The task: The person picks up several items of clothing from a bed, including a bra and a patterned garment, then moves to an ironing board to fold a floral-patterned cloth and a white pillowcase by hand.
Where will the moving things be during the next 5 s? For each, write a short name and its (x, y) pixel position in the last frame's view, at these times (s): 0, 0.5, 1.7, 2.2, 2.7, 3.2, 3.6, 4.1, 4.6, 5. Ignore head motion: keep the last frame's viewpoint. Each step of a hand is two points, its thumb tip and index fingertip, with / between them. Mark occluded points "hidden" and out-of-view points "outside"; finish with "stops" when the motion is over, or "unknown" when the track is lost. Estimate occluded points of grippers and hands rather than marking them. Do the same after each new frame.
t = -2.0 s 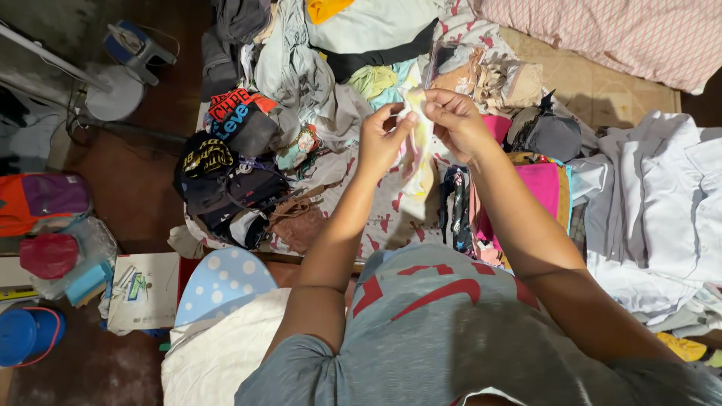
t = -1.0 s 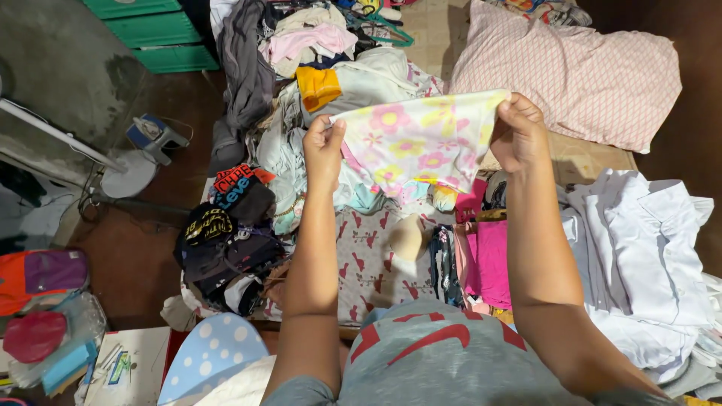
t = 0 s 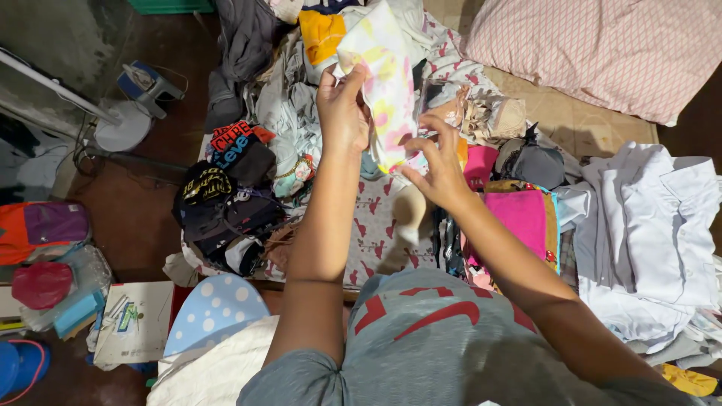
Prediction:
white cloth with pink and yellow flowers: (382, 85) (373, 84) (408, 129) (415, 110) (415, 110) (421, 116) (415, 101) (423, 113) (399, 134) (395, 147)
left hand: (360, 69)/(351, 58) (351, 65)/(340, 52) (344, 83)/(337, 77) (346, 76)/(344, 71) (351, 72)/(351, 69) (341, 65)/(331, 67) (332, 63)/(331, 75) (324, 71)/(370, 69) (364, 99)/(401, 99) (352, 112)/(399, 114)
right hand: (397, 174)/(410, 144) (404, 154)/(402, 145) (490, 77)/(490, 69) (487, 92)/(495, 69) (497, 76)/(483, 61) (507, 68)/(498, 58) (495, 85)/(493, 71) (518, 52)/(501, 54) (441, 135)/(425, 144) (428, 133)/(416, 131)

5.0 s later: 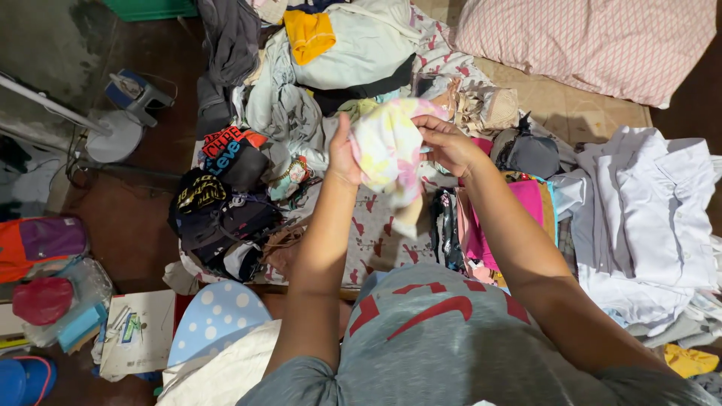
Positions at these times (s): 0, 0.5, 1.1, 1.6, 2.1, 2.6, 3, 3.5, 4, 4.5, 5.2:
white cloth with pink and yellow flowers: (387, 144) (392, 148) (397, 131) (405, 121) (408, 118) (404, 115) (409, 115) (407, 115) (383, 200) (320, 267) outside
left hand: (340, 111)/(389, 110) (341, 125)/(365, 115) (328, 105)/(326, 99) (335, 112)/(329, 98) (322, 94)/(325, 90) (352, 127)/(344, 90) (339, 133)/(334, 69) (338, 142)/(328, 68) (338, 223)/(332, 182) (300, 322)/(258, 287) outside
right hand: (419, 129)/(407, 126) (455, 108)/(443, 103) (481, 86)/(484, 79) (485, 83)/(487, 77) (506, 70)/(503, 78) (470, 114)/(481, 64) (491, 111)/(503, 46) (495, 126)/(507, 45) (420, 195)/(422, 157) (366, 237)/(332, 203) outside

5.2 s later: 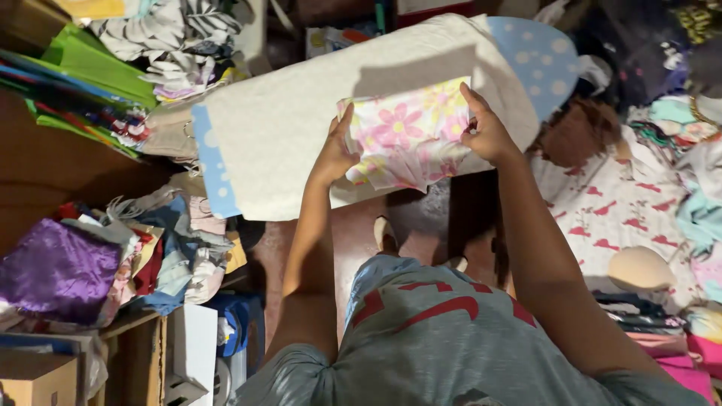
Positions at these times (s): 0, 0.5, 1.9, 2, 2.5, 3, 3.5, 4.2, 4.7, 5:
white cloth with pink and yellow flowers: (406, 133) (381, 102) (382, 106) (382, 106) (381, 108) (383, 66) outside outside outside outside
left hand: (357, 158)/(351, 105) (358, 137)/(352, 118) (331, 141)/(345, 129) (324, 140)/(340, 125) (324, 110)/(318, 90) (345, 70)/(319, 10) (316, 6)/outside outside outside outside
right hand: (462, 137)/(463, 84) (416, 121)/(421, 102) (453, 95)/(444, 88) (456, 91)/(449, 82) (458, 83)/(454, 59) (475, 34)/(450, 12) outside outside outside outside

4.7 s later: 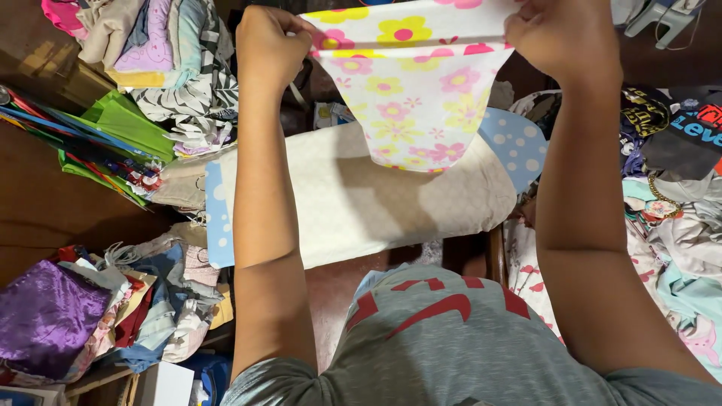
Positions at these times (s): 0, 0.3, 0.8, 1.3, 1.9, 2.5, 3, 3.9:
white cloth with pink and yellow flowers: (412, 90) (410, 94) (413, 100) (398, 63) (408, 166) (409, 182) (407, 157) (403, 148)
left hand: (304, 37)/(310, 30) (308, 45)/(318, 23) (314, 36)/(298, 27) (293, 17)/(283, 16) (360, 235)/(357, 227) (364, 265)/(356, 258) (365, 175)/(360, 179) (361, 132)/(361, 121)
right hand: (532, 29)/(528, 14) (517, 33)/(509, 18) unknown

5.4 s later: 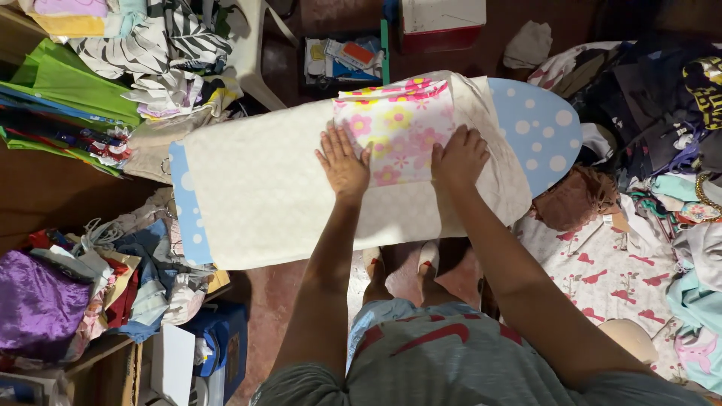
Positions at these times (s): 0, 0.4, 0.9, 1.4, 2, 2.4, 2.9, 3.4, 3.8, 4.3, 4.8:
white cloth with pink and yellow flowers: (395, 130) (393, 131) (366, 117) (360, 122) (361, 125) (385, 137) (563, 210) (671, 313) (653, 309) (625, 303) (644, 313)
left hand: (367, 144)/(336, 125) (415, 188)/(397, 148) (329, 150)/(348, 138) (352, 150)/(351, 134) (362, 153)/(326, 139) (380, 149)/(381, 133) (542, 200)/(561, 167) (642, 292)/(663, 277) (595, 278)/(626, 282) (566, 277)/(580, 274) (569, 250)/(594, 236)
right hand: (435, 147)/(460, 127) (440, 162)/(454, 163) (366, 157)/(366, 148) (367, 168)/(370, 140) (382, 169)/(397, 154) (407, 158)/(410, 143) (564, 234)/(590, 200) (663, 329)/(693, 318) (597, 314)/(627, 310) (560, 308)/(582, 305) (579, 264)/(591, 255)

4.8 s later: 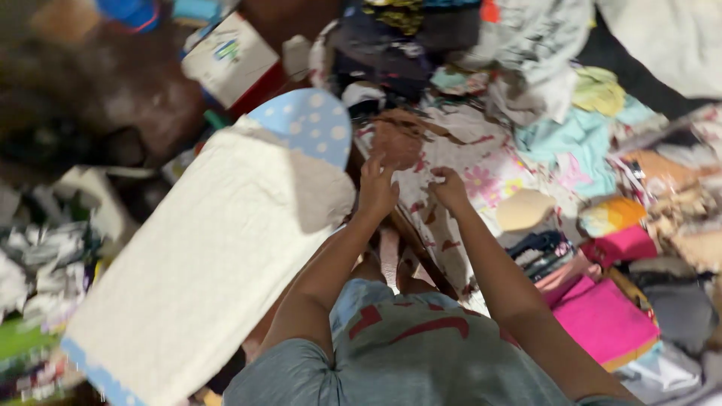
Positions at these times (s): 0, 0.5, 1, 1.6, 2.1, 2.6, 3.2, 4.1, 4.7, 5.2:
blue polka-dot ironing board with white cloth cover: (209, 259) (228, 251) (244, 242) (267, 252) (278, 259) (260, 255) (227, 265) (231, 273) (245, 316) (239, 326)
left hand: (393, 186)/(397, 164) (307, 190)/(275, 164) (240, 197)/(210, 191) (189, 188)/(165, 201) (163, 253)/(176, 276) (123, 279)/(149, 301) (87, 317)/(103, 326) (174, 394)/(192, 402) outside outside
right hand: (430, 184)/(435, 170) (295, 162)/(288, 138) (250, 153)/(243, 118) (228, 154)/(237, 134) (182, 197)/(169, 179) (144, 219)/(128, 209) (120, 295)/(107, 292) (147, 359)/(139, 345) outside outside

